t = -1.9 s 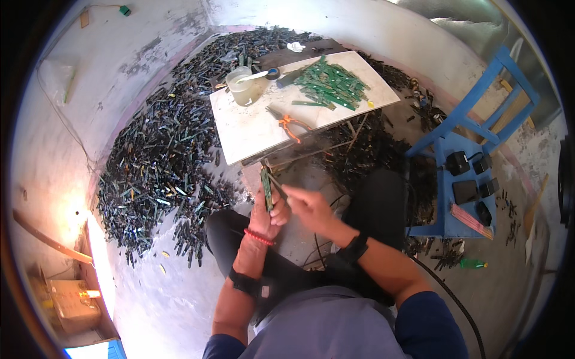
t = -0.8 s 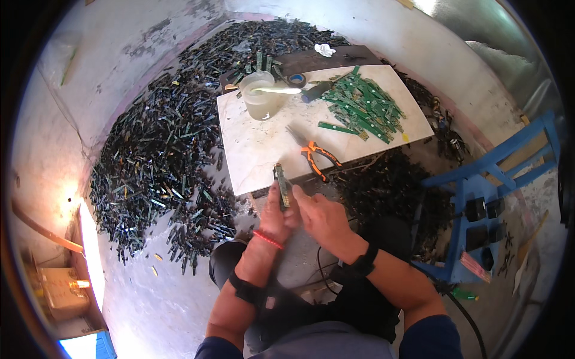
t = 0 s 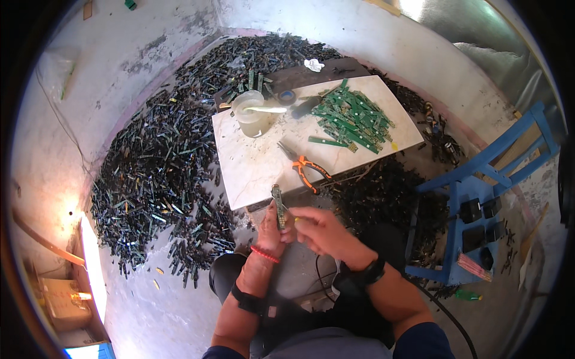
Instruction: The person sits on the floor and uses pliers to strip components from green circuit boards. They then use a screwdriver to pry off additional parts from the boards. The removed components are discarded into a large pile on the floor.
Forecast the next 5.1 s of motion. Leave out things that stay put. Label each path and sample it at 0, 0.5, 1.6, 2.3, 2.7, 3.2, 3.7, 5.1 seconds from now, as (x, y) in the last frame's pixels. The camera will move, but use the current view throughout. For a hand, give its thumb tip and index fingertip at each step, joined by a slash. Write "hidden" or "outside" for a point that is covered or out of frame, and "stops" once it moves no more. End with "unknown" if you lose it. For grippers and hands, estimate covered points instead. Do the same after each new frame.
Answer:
yellow-handled screwdriver: (297, 218) (293, 218) (294, 206) (291, 203) (297, 206) (296, 216) stops
right hand: (301, 221)/(294, 207) (295, 220)/(287, 209) (300, 209)/(293, 194) (299, 215)/(294, 203) (306, 216)/(300, 204) (302, 220)/(294, 211) (296, 215)/(284, 213) (298, 211)/(287, 208)

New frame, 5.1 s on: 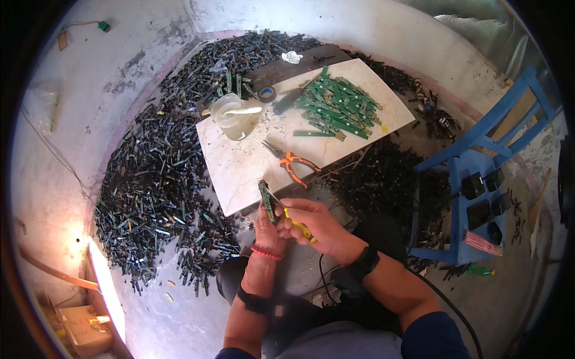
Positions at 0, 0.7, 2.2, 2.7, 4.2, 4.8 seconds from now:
green circuit board strip: (267, 201) (266, 197) (255, 199) (249, 216) (302, 272) (305, 271)
black plastic casing strip: hidden (272, 202) (263, 203) (256, 216) (307, 279) (311, 278)
yellow-handled screwdriver: (291, 217) (283, 202) (287, 202) (285, 169) (256, 169) (256, 169)
left hand: (258, 202)/(278, 212) (264, 196)/(276, 209) (256, 199)/(266, 216) (248, 214)/(258, 232) (304, 268)/(308, 288) (312, 268)/(317, 283)
right hand: (290, 210)/(280, 208) (288, 210)/(282, 202) (289, 204)/(285, 195) (292, 177)/(284, 161) (319, 267)/(319, 262) (326, 264)/(323, 260)

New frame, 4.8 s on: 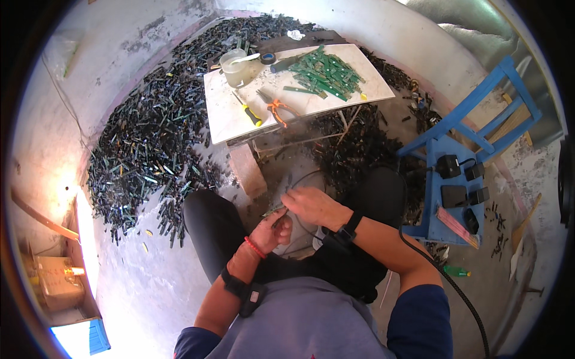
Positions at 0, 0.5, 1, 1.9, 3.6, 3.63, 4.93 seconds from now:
green circuit board strip: (274, 210) (274, 211) (276, 197) (284, 194) (291, 175) (292, 175) (295, 180)
black plastic casing strip: (279, 218) (279, 222) (284, 217) (283, 206) (283, 196) (283, 197) (286, 203)
right hand: (295, 207)/(293, 202) (293, 211)/(288, 204) (289, 204)/(291, 203) (287, 196)/(280, 193) (286, 184)/(287, 191) (286, 183)/(287, 190) (287, 187)/(291, 194)

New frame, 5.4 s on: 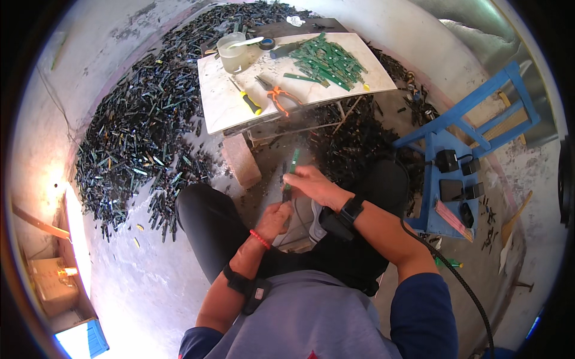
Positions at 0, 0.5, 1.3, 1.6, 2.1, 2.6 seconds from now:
green circuit board strip: (293, 169) (292, 171) (294, 169) (294, 173) (329, 146) (326, 140)
left hand: (288, 204)/(290, 215) (291, 206)/(292, 218) (288, 207)/(290, 216) (290, 206)/(292, 215) (282, 195)/(286, 213) (281, 191)/(287, 210)
right hand: (286, 177)/(283, 181) (286, 181)/(290, 187) (293, 176)/(288, 183) (293, 182)/(291, 190) (327, 153)/(329, 161) (337, 147)/(332, 155)

